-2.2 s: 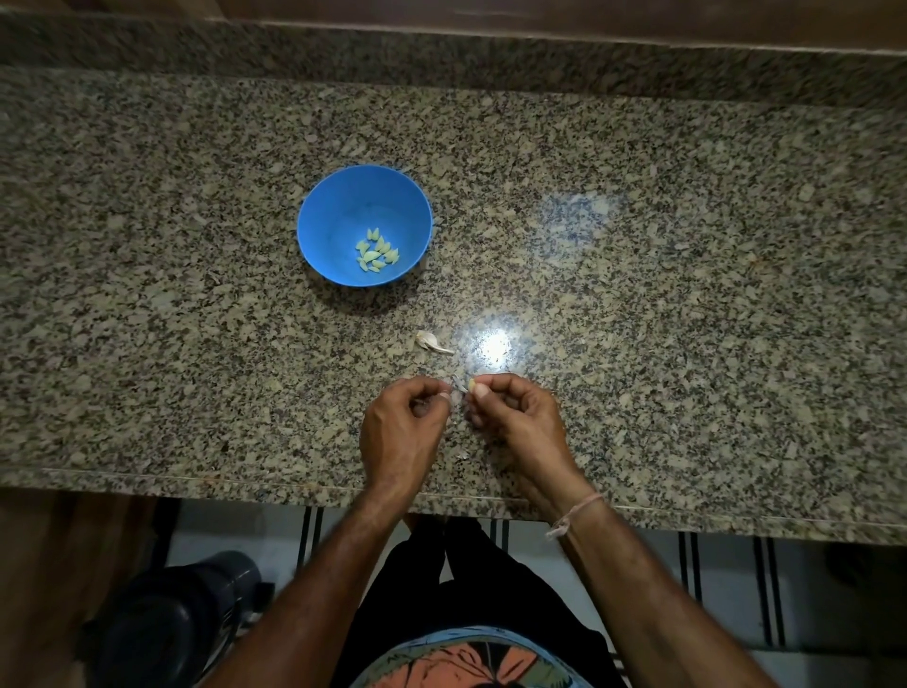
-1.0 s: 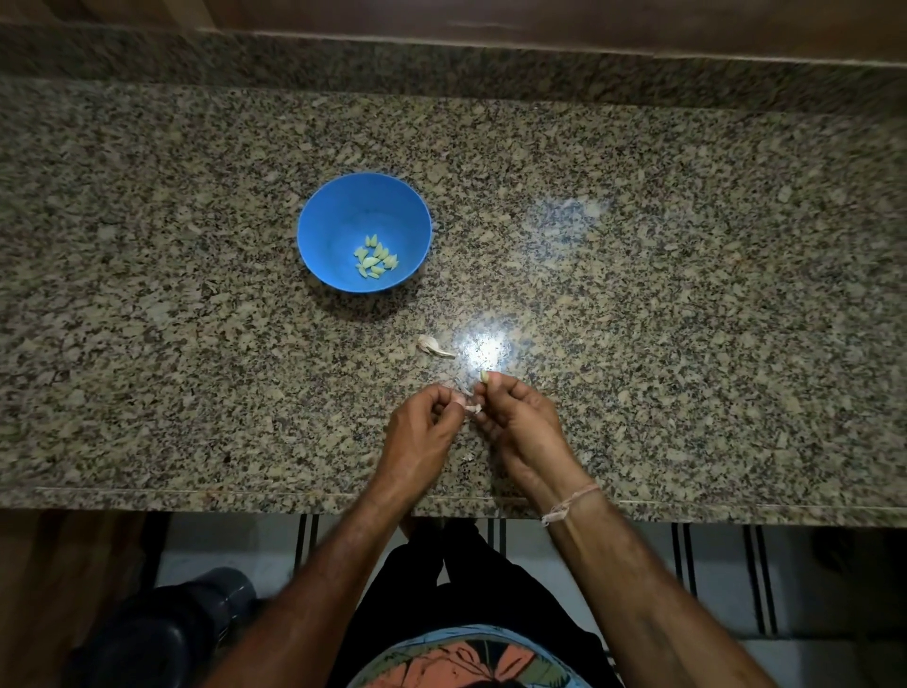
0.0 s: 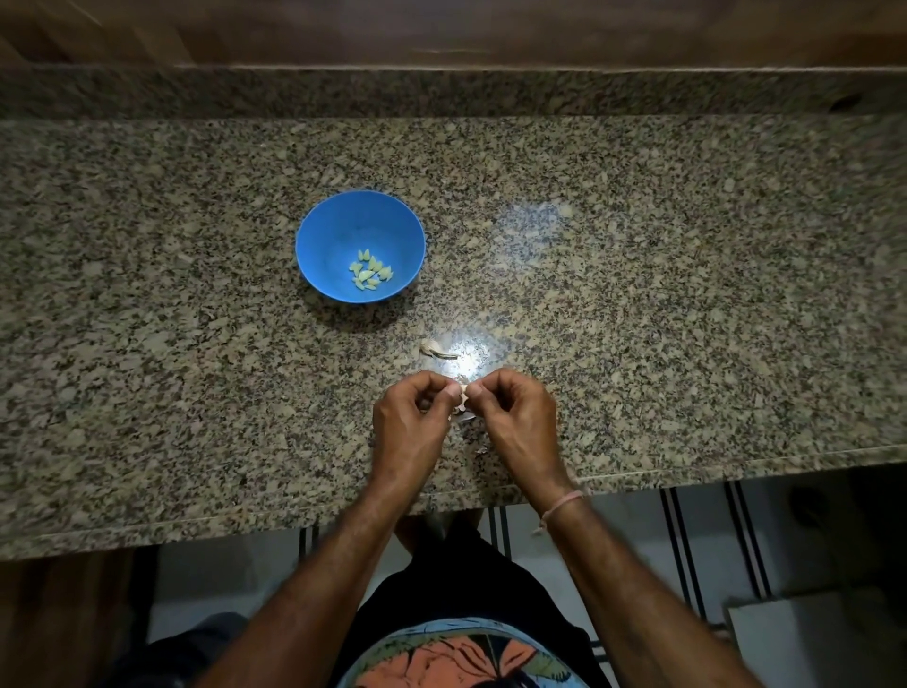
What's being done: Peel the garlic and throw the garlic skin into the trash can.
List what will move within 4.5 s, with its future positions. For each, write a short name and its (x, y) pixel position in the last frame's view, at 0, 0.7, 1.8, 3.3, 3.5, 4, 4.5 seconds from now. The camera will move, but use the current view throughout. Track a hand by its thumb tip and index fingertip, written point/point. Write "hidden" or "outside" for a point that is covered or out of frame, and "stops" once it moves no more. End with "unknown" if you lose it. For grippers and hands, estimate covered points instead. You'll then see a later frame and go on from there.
small garlic clove: (463, 390) (465, 389) (468, 391) (460, 384) (443, 388) (422, 393) (403, 398)
left hand: (455, 384)/(457, 388) (457, 380)/(456, 391) (467, 385)/(465, 388) (433, 390)/(437, 383) (443, 387)/(439, 382) (454, 422)/(431, 385) (459, 404)/(462, 407)
right hand: (468, 386)/(471, 398) (473, 379)/(475, 408) (479, 380)/(483, 394) (470, 380)/(472, 390) (455, 382)/(453, 390) (510, 407)/(511, 383) (504, 418)/(505, 368)

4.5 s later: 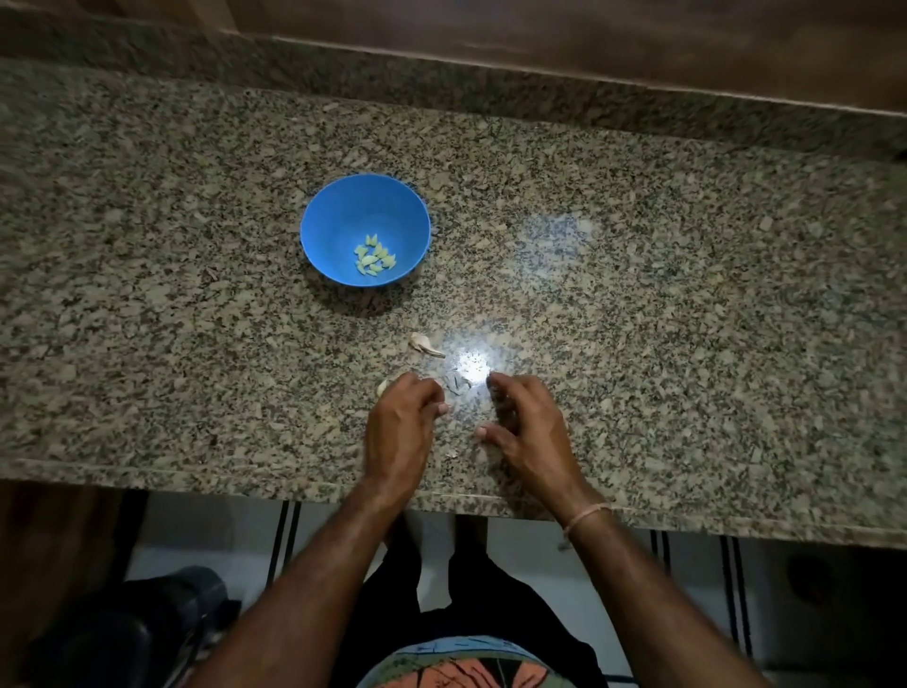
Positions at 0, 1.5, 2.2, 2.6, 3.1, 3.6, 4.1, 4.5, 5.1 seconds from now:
garlic skin scraps: hidden (431, 399) (272, 497) outside outside (103, 674) hidden hidden hidden
left hand: (438, 404)/(440, 407) (397, 428)/(394, 431) (224, 565)/(220, 575) outside outside outside outside outside/(71, 677) outside
right hand: (481, 425)/(490, 375) (431, 413)/(429, 417) (249, 532)/(246, 559) outside outside outside (100, 664)/(81, 671) outside/(56, 680) outside

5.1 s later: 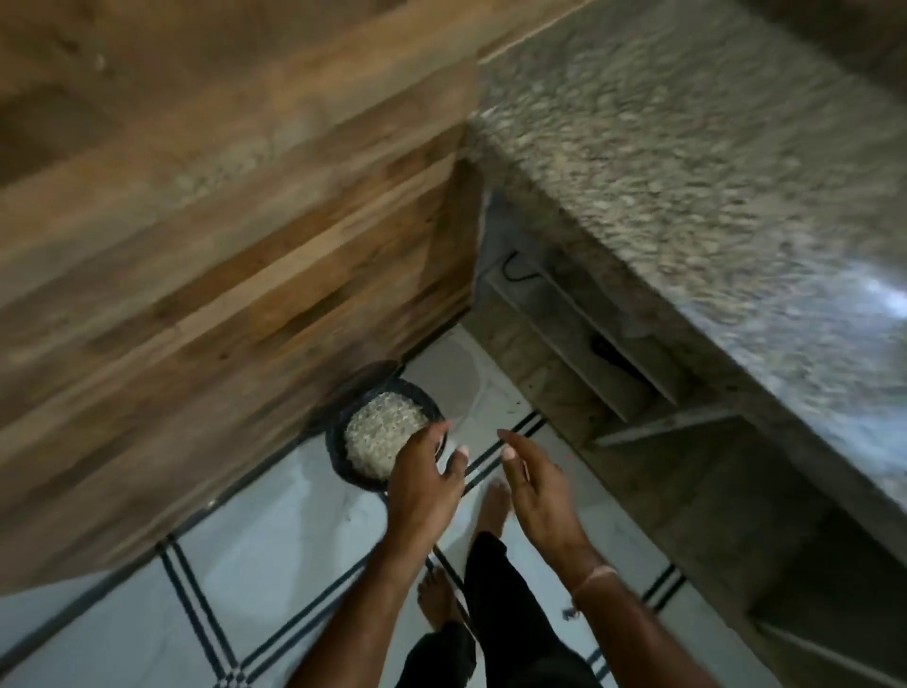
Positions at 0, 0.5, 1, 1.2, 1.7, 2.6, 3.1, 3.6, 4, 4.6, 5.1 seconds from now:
left hand: (464, 447)/(453, 421) (893, 486)/(875, 441) outside outside outside outside outside outside outside outside outside
right hand: (501, 445)/(493, 433) outside outside outside outside outside outside outside outside outside outside

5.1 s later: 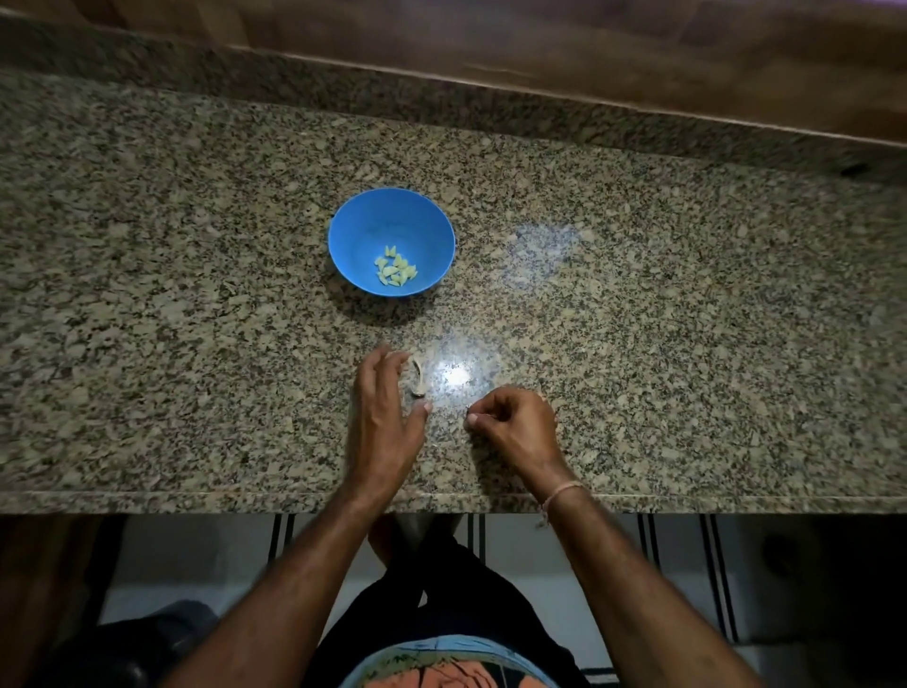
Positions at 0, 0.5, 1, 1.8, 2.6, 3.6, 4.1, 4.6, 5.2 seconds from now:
small garlic clove: (469, 423) (462, 427) (460, 426) (457, 423) (463, 415) (465, 405) stops
left hand: (426, 403)/(406, 358) (430, 432)/(417, 410) (430, 432)/(419, 410) (454, 422)/(457, 418) (457, 412)/(461, 417) (457, 404)/(459, 401) (458, 401)/(457, 405) (455, 412)/(459, 412) (455, 400)/(459, 405)
right hand: (467, 417)/(472, 415) (459, 423)/(467, 426) (473, 417)/(467, 421) (466, 410)/(461, 430) (472, 398)/(467, 424) (471, 383)/(466, 413) (473, 380)/(472, 411) (467, 383)/(477, 409) (468, 386)/(471, 409)

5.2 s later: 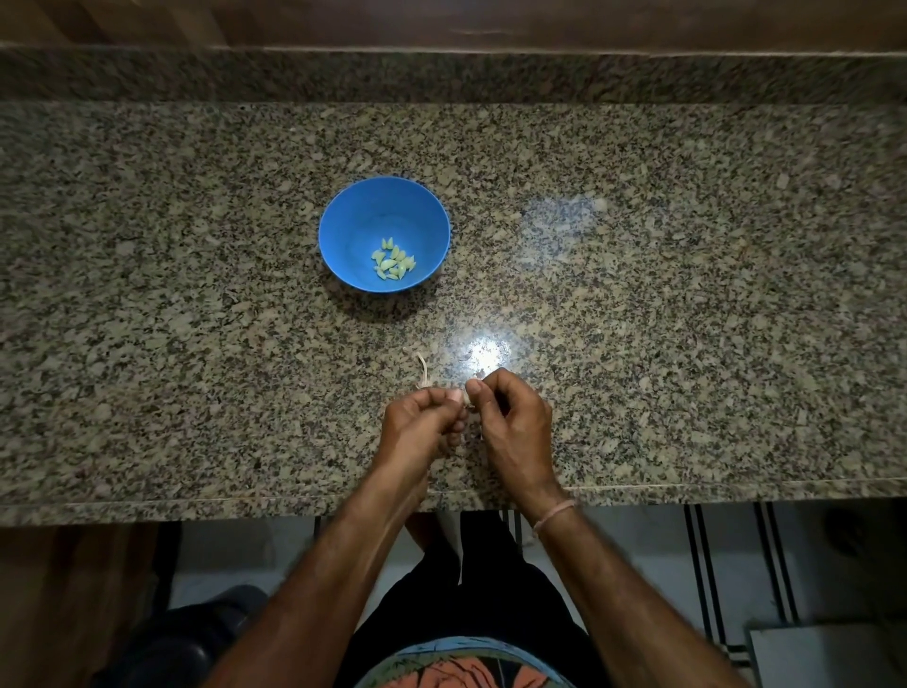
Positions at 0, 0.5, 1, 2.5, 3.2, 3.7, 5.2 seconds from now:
right hand: (470, 381)/(475, 404) (469, 395)/(473, 393) (468, 395)/(466, 395) (468, 401)/(469, 394) (474, 390)/(474, 394) (470, 388)/(479, 404) (458, 396)/(466, 409)

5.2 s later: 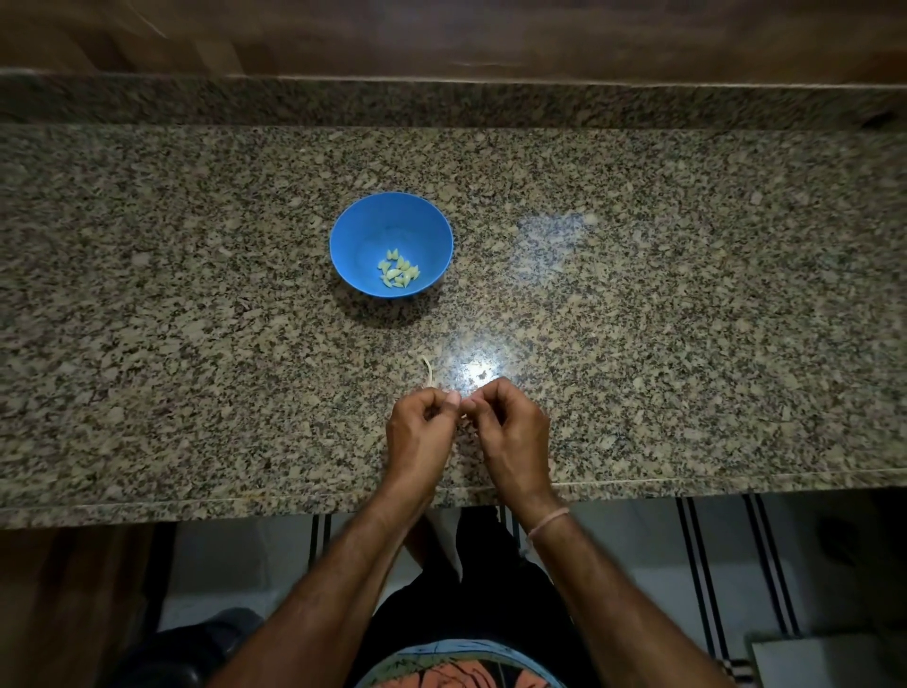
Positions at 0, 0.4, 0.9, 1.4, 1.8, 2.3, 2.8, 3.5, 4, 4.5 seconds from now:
small garlic clove: (462, 403) (464, 389) (474, 378) (477, 382) (478, 387) (475, 388) (478, 386) (485, 389) (493, 392) (513, 383)
left hand: (454, 391)/(468, 408) (456, 378)/(463, 398) (465, 378)/(480, 387) (462, 371)/(476, 388) (460, 369)/(463, 384) (459, 370)/(468, 390) (461, 370)/(470, 392) (470, 371)/(475, 394) (460, 369)/(464, 391) (471, 380)/(467, 374)
right hand: (464, 393)/(471, 406) (470, 380)/(471, 395) (479, 372)/(486, 384) (487, 379)/(485, 378) (482, 392)/(481, 393) (484, 395)/(475, 391) (485, 387)/(482, 392) (492, 393)/(486, 388) (498, 395)/(490, 381) (515, 381)/(514, 379)

